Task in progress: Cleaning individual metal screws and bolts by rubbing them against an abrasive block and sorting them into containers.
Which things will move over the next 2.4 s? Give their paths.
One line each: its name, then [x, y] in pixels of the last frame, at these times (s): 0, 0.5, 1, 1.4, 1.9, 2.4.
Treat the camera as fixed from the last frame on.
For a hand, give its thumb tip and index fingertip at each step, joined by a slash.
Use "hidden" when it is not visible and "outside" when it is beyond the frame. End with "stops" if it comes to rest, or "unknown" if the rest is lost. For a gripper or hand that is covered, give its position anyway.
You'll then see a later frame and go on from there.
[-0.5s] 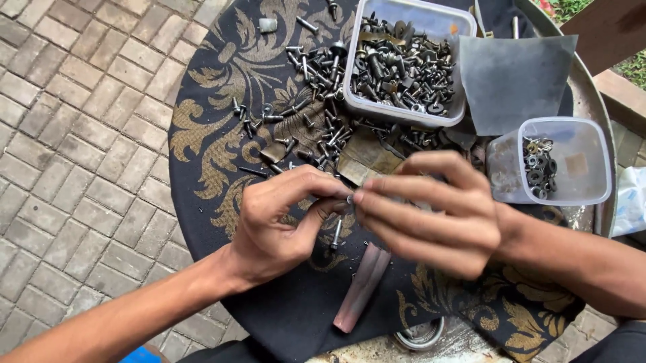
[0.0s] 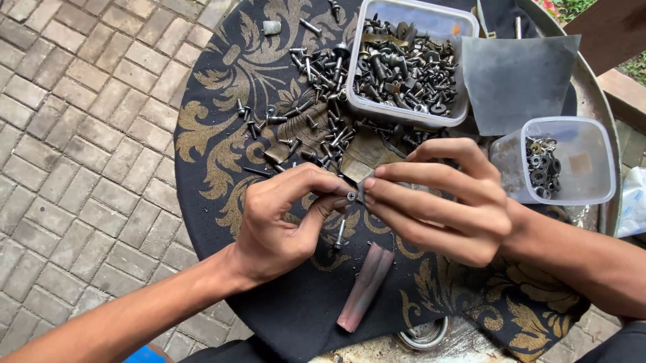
small folded piece of gray sandpaper: [363, 187] [356, 191] [365, 176] [353, 189] [354, 201] [373, 171]
left hand: [337, 191]/[346, 196] [340, 192]/[347, 197] [340, 184]/[344, 183] [342, 191]/[342, 194] [342, 196]/[346, 193] [355, 193]/[352, 189]
right hand: [378, 209]/[367, 205] [367, 215]/[362, 212] [383, 188]/[369, 180] [371, 212]/[356, 200] [359, 217]/[356, 211] [393, 170]/[373, 168]

